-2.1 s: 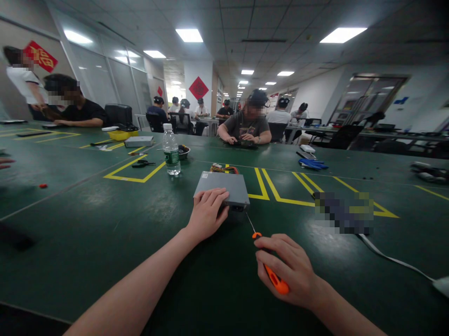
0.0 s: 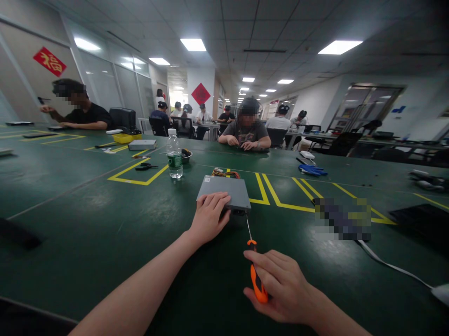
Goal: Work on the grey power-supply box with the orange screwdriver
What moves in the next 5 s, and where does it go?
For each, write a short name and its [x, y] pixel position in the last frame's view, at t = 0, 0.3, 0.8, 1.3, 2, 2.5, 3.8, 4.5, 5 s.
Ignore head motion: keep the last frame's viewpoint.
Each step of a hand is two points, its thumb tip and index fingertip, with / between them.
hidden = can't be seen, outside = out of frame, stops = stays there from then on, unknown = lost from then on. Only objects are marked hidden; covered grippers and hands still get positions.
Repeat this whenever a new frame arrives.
right hand: [251, 289]/[252, 278] [250, 299]/[240, 271] [255, 295]/[244, 267] [254, 298]/[243, 266] [248, 279]/[243, 263] [248, 281]/[249, 269] [257, 256]/[261, 270] [245, 256]/[245, 262] [242, 254]/[242, 254]

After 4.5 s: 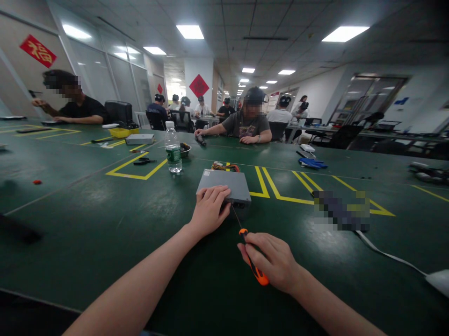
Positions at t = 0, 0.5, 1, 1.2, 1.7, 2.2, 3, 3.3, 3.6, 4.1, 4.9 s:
orange and black screwdriver: [248, 244] [247, 243] [241, 246] [244, 246] [236, 243] [232, 242] [231, 242] [233, 243] [234, 241] [235, 243] [250, 247]
left hand: [229, 204]/[232, 193] [234, 213]/[238, 212] [235, 212]/[240, 212] [226, 205]/[234, 191] [227, 201]/[230, 191] stops
right hand: [245, 247]/[245, 253] [242, 245]/[242, 245] [239, 252]/[240, 243] [238, 243]/[241, 243] [239, 236]/[229, 239] [235, 235]/[226, 236] [236, 235]/[226, 235] [236, 234]/[228, 234] [235, 233]/[231, 235] [238, 236]/[231, 236] [254, 241]/[248, 241]

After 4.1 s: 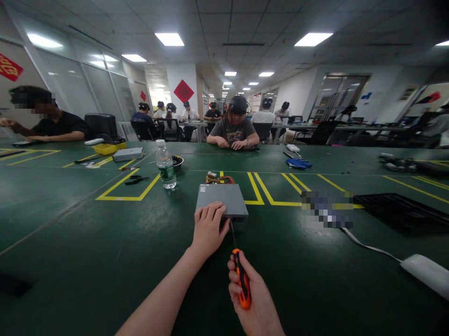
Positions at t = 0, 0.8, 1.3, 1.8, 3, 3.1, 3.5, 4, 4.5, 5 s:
orange and black screwdriver: [238, 261] [252, 264] [252, 262] [254, 261] [253, 261] [253, 261] [253, 261] [253, 262] [244, 268] [238, 261]
right hand: [240, 254]/[234, 255] [255, 256]/[250, 259] [250, 256]/[248, 257] [254, 256]/[250, 256] [253, 254]/[250, 255] [253, 254]/[249, 255] [254, 256]/[251, 255] [252, 256]/[250, 256] [246, 259]/[237, 260] [239, 253]/[230, 255]

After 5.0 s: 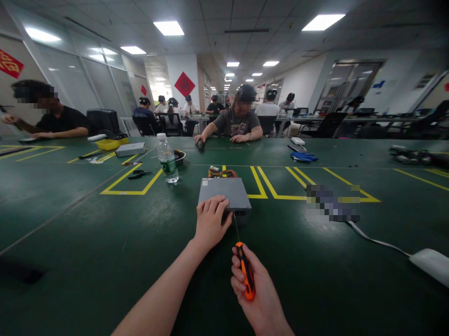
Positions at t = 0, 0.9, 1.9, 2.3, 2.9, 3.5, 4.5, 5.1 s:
orange and black screwdriver: [241, 254] [241, 255] [238, 260] [236, 277] [238, 275] [236, 276] stops
left hand: [229, 213]/[230, 203] [229, 215]/[230, 204] [228, 214]/[229, 208] [229, 226]/[231, 212] [228, 224]/[227, 213] stops
right hand: [242, 247]/[233, 248] [241, 245]/[237, 250] [233, 247]/[235, 256] [234, 259]/[228, 267] [235, 260]/[232, 269] [229, 263]/[233, 272] [234, 258]/[227, 266] [234, 258]/[228, 266]

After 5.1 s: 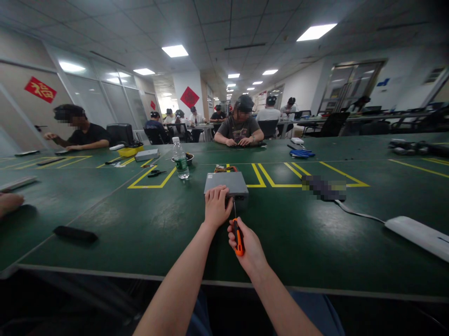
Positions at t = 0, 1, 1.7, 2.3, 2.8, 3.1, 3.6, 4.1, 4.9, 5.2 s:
orange and black screwdriver: [236, 227] [249, 227] [251, 227] [251, 226] [251, 225] [251, 226] [252, 226] [251, 227] [251, 226] [243, 226]
right hand: [236, 217]/[231, 223] [247, 219]/[245, 223] [247, 220]/[248, 223] [250, 220]/[247, 222] [252, 220]/[246, 221] [248, 221]/[249, 224] [249, 220]/[249, 223] [249, 220]/[246, 223] [250, 219]/[245, 224] [242, 217]/[237, 225]

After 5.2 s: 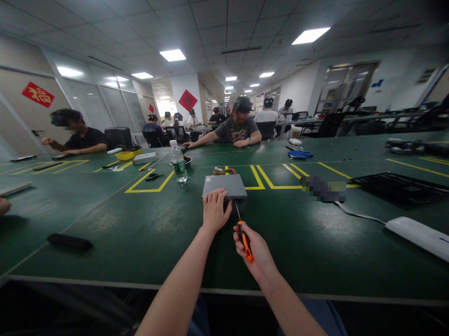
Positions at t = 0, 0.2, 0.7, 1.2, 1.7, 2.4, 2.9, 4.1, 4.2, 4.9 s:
right hand: [241, 221]/[236, 229] [240, 220]/[235, 228] [238, 220]/[234, 229] [237, 220]/[237, 229] [237, 219]/[235, 228] [235, 223]/[236, 227] [237, 223]/[233, 228] [237, 221]/[236, 227] [238, 222]/[234, 227] [250, 224]/[243, 227]

